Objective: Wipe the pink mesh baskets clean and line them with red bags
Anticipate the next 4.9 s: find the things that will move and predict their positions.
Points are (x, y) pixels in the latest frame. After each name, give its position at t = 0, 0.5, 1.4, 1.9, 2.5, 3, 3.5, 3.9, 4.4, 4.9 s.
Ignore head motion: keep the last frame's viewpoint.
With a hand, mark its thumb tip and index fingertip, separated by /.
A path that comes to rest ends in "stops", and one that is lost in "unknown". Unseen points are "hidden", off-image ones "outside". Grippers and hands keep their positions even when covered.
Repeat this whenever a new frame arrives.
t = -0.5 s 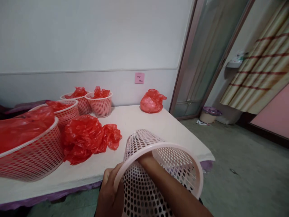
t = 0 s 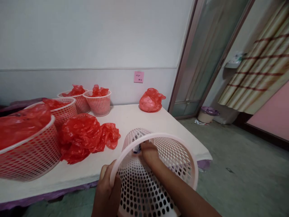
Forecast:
empty pink mesh basket: (150, 171) (151, 171) (152, 169) (154, 171) (154, 174) (157, 173) (154, 172) (155, 171) stops
striped cleaning cloth: (137, 149) (140, 161) (143, 157) (143, 163) (146, 164) (148, 165) (142, 156) (135, 155) (135, 161) (142, 146)
left hand: (118, 172)/(120, 161) (118, 170)/(120, 159) (120, 169)/(122, 158) (123, 171)/(124, 160) (121, 171)/(123, 159) (125, 171)/(127, 160) (122, 167)/(123, 158) (125, 168)/(124, 156) (125, 171)/(124, 158) (124, 176)/(128, 165)
right hand: (142, 149)/(141, 142) (138, 155)/(133, 152) (144, 158)/(142, 158) (142, 154)/(143, 148) (142, 157)/(141, 154) (146, 150)/(146, 145) (147, 137)/(144, 138) (139, 139)/(136, 141) (135, 144)/(134, 145) (144, 135)/(144, 132)

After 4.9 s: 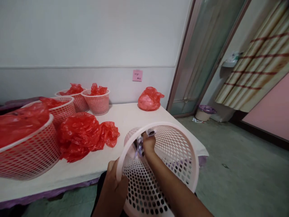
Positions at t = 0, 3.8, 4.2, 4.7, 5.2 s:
empty pink mesh basket: (154, 166) (156, 169) (150, 164) (149, 164) (152, 168)
striped cleaning cloth: (141, 143) (146, 153) (131, 153) (126, 160) (141, 159)
left hand: (124, 172)/(127, 161) (124, 171)/(128, 155) (120, 171)/(122, 158) (118, 167)/(118, 160) (121, 171)/(119, 159)
right hand: (143, 133)/(143, 130) (139, 150)/(141, 149) (131, 159)/(127, 154) (126, 155)/(121, 146) (139, 163)/(135, 160)

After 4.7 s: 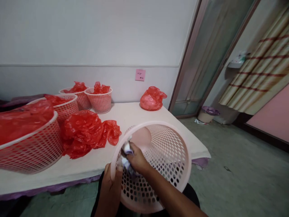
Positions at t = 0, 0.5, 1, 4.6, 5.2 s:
empty pink mesh basket: (150, 163) (153, 167) (149, 162) (133, 136) (133, 137)
striped cleaning cloth: (127, 159) (142, 158) (144, 175) hidden hidden
left hand: (120, 165)/(120, 158) (122, 168)/(121, 157) (118, 160)/(118, 157) (117, 137)/(120, 138) (110, 150)/(113, 147)
right hand: (128, 154)/(123, 145) (140, 162)/(136, 159) (145, 181)/(141, 181) unknown

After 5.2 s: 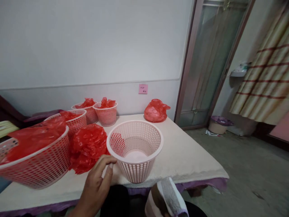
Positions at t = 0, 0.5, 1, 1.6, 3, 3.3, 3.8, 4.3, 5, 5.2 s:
empty pink mesh basket: (135, 151) (132, 157) (133, 159) (131, 159) (133, 146) (137, 154) (139, 148) (137, 151) (132, 144) (131, 144)
striped cleaning cloth: hidden hidden (167, 174) (156, 146) (145, 128) (131, 137) (153, 129) (145, 130) (150, 135) (148, 138)
left hand: (113, 165)/(116, 161) (130, 151)/(124, 153) (131, 147)/(123, 151) (124, 145)/(118, 151) (120, 125)/(116, 132) (121, 131)/(118, 135) (125, 134)/(120, 141) (124, 130)/(119, 136) (121, 122)/(117, 128) (121, 122)/(117, 128)

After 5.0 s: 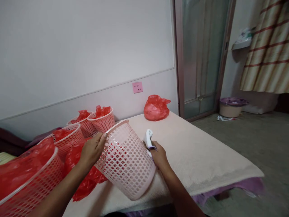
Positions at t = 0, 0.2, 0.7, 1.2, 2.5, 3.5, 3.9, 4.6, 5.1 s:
empty pink mesh basket: (125, 160) (124, 160) (118, 155) (125, 164) (131, 167) (124, 156) (123, 144) (122, 151) (119, 152)
striped cleaning cloth: (149, 141) (146, 146) (140, 166) (157, 156) (156, 149) (153, 153) (128, 177) (158, 146) (155, 162)
left hand: (107, 135)/(105, 143) (107, 134)/(105, 142) (103, 134)/(102, 142) (100, 142)/(98, 150) (107, 153)/(101, 160) (109, 140)/(106, 142) (113, 134)/(106, 140) (111, 136)/(106, 140) (108, 139)/(102, 144)
right hand: (149, 149)/(146, 143) (149, 156)/(144, 147) (141, 179)/(135, 169) (157, 158)/(154, 152) (158, 157)/(154, 149) (154, 159)/(151, 150) (129, 198)/(125, 181) (156, 149)/(155, 144) unknown

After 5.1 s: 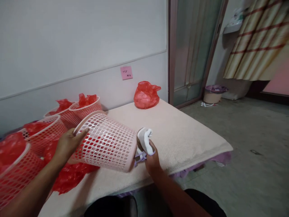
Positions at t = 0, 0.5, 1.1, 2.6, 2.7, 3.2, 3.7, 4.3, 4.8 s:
empty pink mesh basket: (105, 143) (110, 140) (108, 137) (114, 154) (112, 153) (100, 157) (109, 164) (103, 153) (99, 152)
striped cleaning cloth: (143, 149) (139, 169) (149, 143) (143, 137) (141, 139) (128, 153) (141, 138) (122, 157) (129, 153)
left hand: (90, 130)/(84, 136) (94, 127)/(89, 132) (83, 136)/(76, 144) (82, 162)/(80, 168) (80, 158)/(82, 156) (103, 145)/(94, 149) (83, 170)/(74, 177) (83, 144)/(74, 155) (71, 140)/(67, 147)

